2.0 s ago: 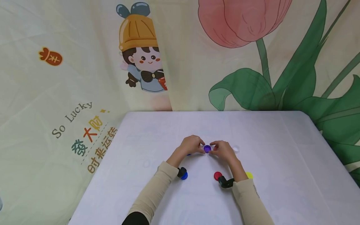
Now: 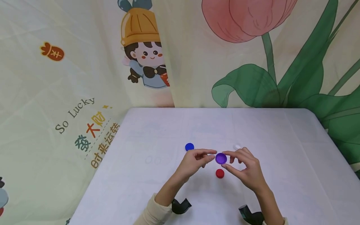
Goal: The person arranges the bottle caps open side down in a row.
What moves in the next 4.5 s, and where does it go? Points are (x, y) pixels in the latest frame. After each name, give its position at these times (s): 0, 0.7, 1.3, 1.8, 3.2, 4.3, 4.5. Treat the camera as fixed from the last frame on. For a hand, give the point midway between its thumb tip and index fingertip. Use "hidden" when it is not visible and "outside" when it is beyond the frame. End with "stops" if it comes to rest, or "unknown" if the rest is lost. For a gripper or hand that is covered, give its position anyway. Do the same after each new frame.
purple bottle cap: (221, 159) (221, 159) (223, 159) (224, 160) (220, 145) hidden hidden
left hand: (205, 154) (208, 158) (210, 158) (211, 159) (208, 145) (220, 137) (226, 140)
right hand: (213, 159) (213, 159) (215, 160) (216, 160) (212, 145) (228, 140) (232, 142)

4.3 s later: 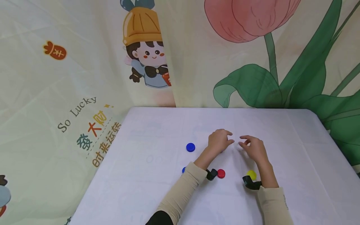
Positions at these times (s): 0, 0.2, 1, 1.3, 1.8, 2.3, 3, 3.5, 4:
white bottle cap: (238, 147) (238, 147) (240, 147) (242, 140) (243, 138) (240, 147) stops
left hand: (222, 137) (227, 140) (227, 144) (229, 139) (228, 139) (225, 148) stops
right hand: (229, 140) (233, 142) (231, 146) (233, 140) (234, 138) (231, 148) stops

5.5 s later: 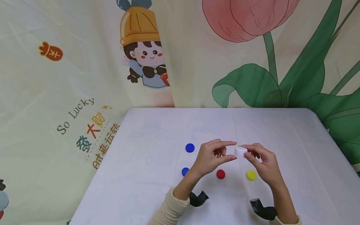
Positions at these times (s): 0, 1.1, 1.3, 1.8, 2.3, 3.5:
white bottle cap: (241, 152) (240, 150) (241, 150) (246, 139) (248, 143) (248, 150)
left hand: (225, 150) (225, 150) (226, 150) (232, 140) (235, 143) (234, 149)
right hand: (232, 150) (232, 151) (233, 150) (237, 140) (238, 143) (239, 150)

